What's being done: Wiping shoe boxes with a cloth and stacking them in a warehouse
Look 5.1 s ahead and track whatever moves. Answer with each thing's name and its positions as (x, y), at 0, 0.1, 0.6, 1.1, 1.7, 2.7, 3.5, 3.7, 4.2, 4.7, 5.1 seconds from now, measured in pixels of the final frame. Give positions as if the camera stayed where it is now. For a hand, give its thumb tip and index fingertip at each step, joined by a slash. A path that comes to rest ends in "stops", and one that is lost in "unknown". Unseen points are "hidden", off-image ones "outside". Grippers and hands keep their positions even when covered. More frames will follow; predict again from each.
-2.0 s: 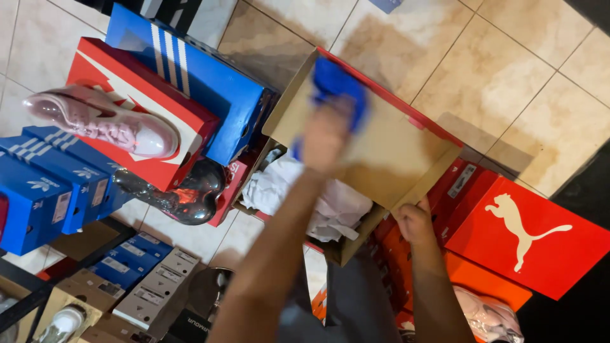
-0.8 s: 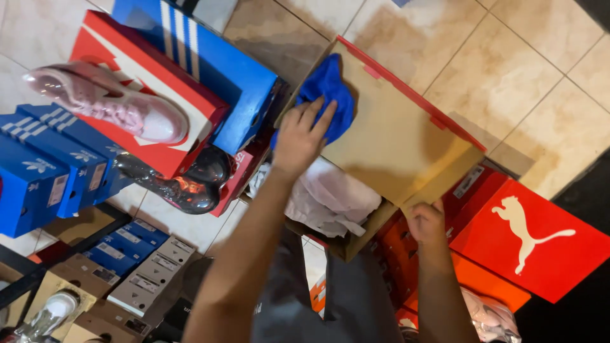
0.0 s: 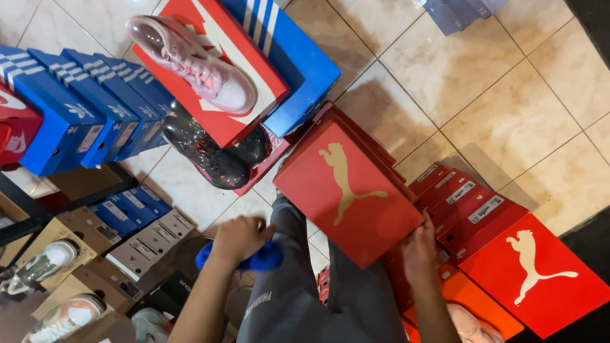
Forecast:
blue cloth: (253, 255) (275, 231) (279, 223) (265, 225) (233, 260) (398, 197) (393, 169) (385, 168) (391, 172) (411, 165) (363, 212)
red Puma shoe box with gold logo: (348, 191) (348, 189) (345, 198) (332, 212) (352, 236) (479, 203) (452, 172) (443, 174) (445, 178) (464, 171) (464, 171)
left hand: (272, 227)/(258, 228) (281, 206)/(266, 192) (286, 194)/(273, 173) (270, 198)/(253, 171) (244, 221)/(236, 176) (437, 171)/(419, 167) (413, 150)/(411, 144) (404, 153)/(399, 150) (406, 157)/(400, 157) (413, 130)/(413, 134) (352, 188)/(366, 189)
right hand: (418, 229)/(422, 211) (403, 229)/(416, 212) (386, 230)/(403, 218) (379, 243)/(385, 228) (449, 273)/(446, 251) (520, 223)/(518, 218) (479, 195)/(486, 189) (466, 194)/(480, 194) (463, 201)/(473, 201) (466, 168)/(472, 160) (354, 219)/(384, 195)

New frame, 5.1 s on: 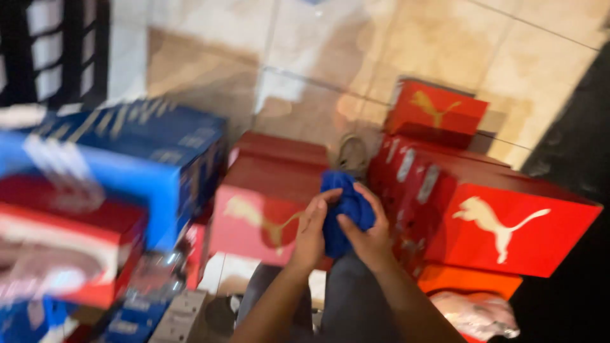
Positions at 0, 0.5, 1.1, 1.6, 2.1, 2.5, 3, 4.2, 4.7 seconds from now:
blue cloth: (343, 212) (309, 214) (329, 202) (295, 175) (258, 173) (347, 187) (332, 179) (304, 192) (326, 227)
red Puma shoe box with gold logo: (267, 217) (267, 217) (267, 217) (290, 208) (289, 217) (286, 213) (293, 207) (306, 208) (334, 232)
left hand: (323, 200)/(337, 191) (254, 217)/(230, 198) (241, 212)/(235, 200) (243, 204)/(239, 208) (241, 206)/(238, 216) (240, 203)/(238, 211) (244, 203)/(242, 211) (241, 201)/(245, 199) (262, 215)/(264, 203)
right hand: (339, 220)/(356, 187) (295, 249)/(299, 215) (314, 243)/(308, 214) (298, 189)/(303, 167) (252, 176)/(262, 160) (347, 194)/(346, 187) (336, 190)/(337, 175) (278, 223)/(291, 203) (309, 261)/(316, 239)

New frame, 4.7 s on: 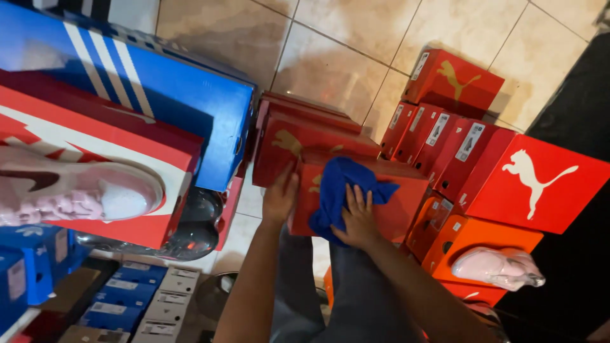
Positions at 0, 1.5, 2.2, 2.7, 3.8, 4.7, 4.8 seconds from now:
blue cloth: (347, 192) (358, 164) (366, 147) (335, 139) (355, 212) (363, 175) (362, 168)
red Puma shoe box with gold logo: (357, 195) (315, 173) (310, 167) (309, 176) (317, 172) (321, 173) (323, 168)
left hand: (292, 175)/(289, 165) (257, 161)/(251, 151) (271, 167)/(249, 158) (268, 169)/(247, 163) (263, 165)/(248, 159) (253, 164)/(251, 151) (254, 163)/(252, 152)
right hand: (329, 226)/(336, 204) (336, 201)/(348, 186) (347, 165)/(364, 144) (336, 142)/(336, 140) (376, 248)/(371, 230) (331, 194)/(341, 179) (330, 186)/(345, 172)

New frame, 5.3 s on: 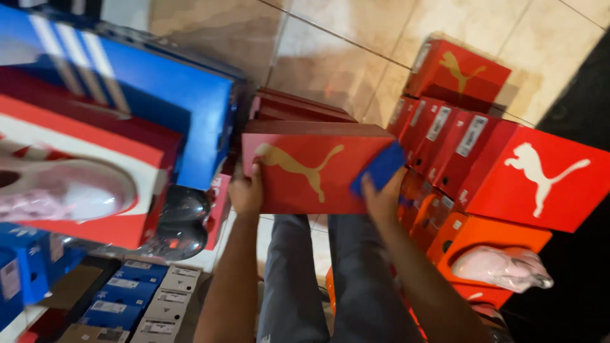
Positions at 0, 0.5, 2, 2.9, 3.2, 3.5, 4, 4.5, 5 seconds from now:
blue cloth: (381, 171) (384, 192) (346, 204) (256, 207) (271, 257) (300, 228) (235, 211) (245, 170) (264, 138)
red Puma shoe box with gold logo: (316, 170) (312, 170) (316, 159) (319, 151) (308, 153) (284, 165) (298, 160) (312, 165) (314, 167)
left hand: (257, 166)/(245, 159) (265, 165)/(244, 161) (267, 160)/(243, 158) (265, 159)/(243, 157) (252, 161)/(233, 152) (245, 231)/(235, 209) (237, 219)/(226, 207) (242, 177)/(245, 174) (301, 126)/(291, 127)
right hand: (360, 177)/(383, 169) (388, 176)/(387, 183) (354, 197)/(340, 181) (272, 203)/(265, 208) (260, 235)/(264, 232) (307, 234)/(304, 229) (314, 172)/(327, 115) (323, 181)/(343, 132) (316, 187)/(338, 138)

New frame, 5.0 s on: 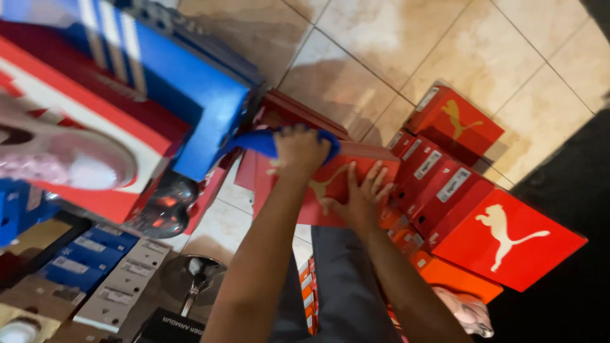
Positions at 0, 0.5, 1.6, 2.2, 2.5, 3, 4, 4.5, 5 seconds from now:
blue cloth: (286, 144) (314, 143) (267, 213) (264, 214) (350, 115) (309, 81) (299, 83) (347, 113) (373, 121)
red Puma shoe box with gold logo: (326, 183) (313, 185) (329, 176) (342, 176) (341, 154) (342, 140) (320, 140) (318, 138) (320, 134)
left hand: (324, 142)/(313, 140) (336, 150)/(328, 139) (263, 222)/(251, 188) (245, 222)/(244, 179) (366, 134)/(331, 105) (339, 105)/(338, 74) (323, 109)/(325, 87) (356, 142)/(370, 115) (382, 139)/(397, 121)
right hand: (322, 201)/(353, 162) (315, 205)/(340, 169) (372, 192)/(414, 177) (423, 171)/(411, 151) (417, 173)/(405, 152) (391, 181)/(391, 164) (376, 177)/(378, 155) (378, 182)/(381, 152) (403, 156)/(386, 143)

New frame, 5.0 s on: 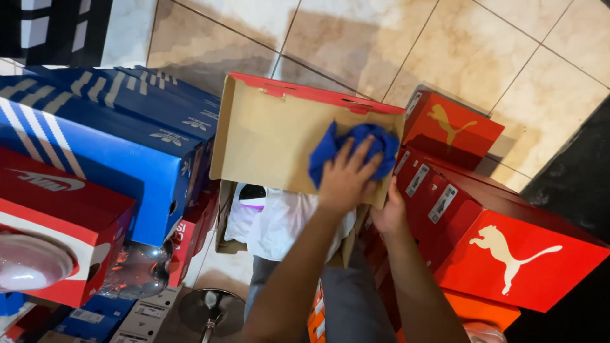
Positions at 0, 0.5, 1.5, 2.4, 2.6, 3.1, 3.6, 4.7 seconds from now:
blue cloth: (355, 152) (349, 149) (258, 130) (226, 288) (236, 266) (257, 274) (387, 180) (424, 158)
red Puma shoe box with gold logo: (303, 171) (307, 173) (311, 179) (304, 220) (303, 222) (306, 224) (463, 139) (478, 139)
left hand: (367, 169)/(380, 151) (380, 163)/(388, 140) (286, 143)/(286, 127) (236, 274)/(216, 254) (249, 245)/(226, 232) (246, 250)/(243, 246) (389, 153)/(375, 152) (438, 139)/(424, 136)
right hand: (397, 178)/(379, 166) (402, 177)/(383, 166) (399, 178)/(388, 162) (354, 234)/(365, 212) (355, 231)/(362, 210) (365, 235)/(375, 209) (538, 148)/(545, 138) (507, 152)/(535, 149)

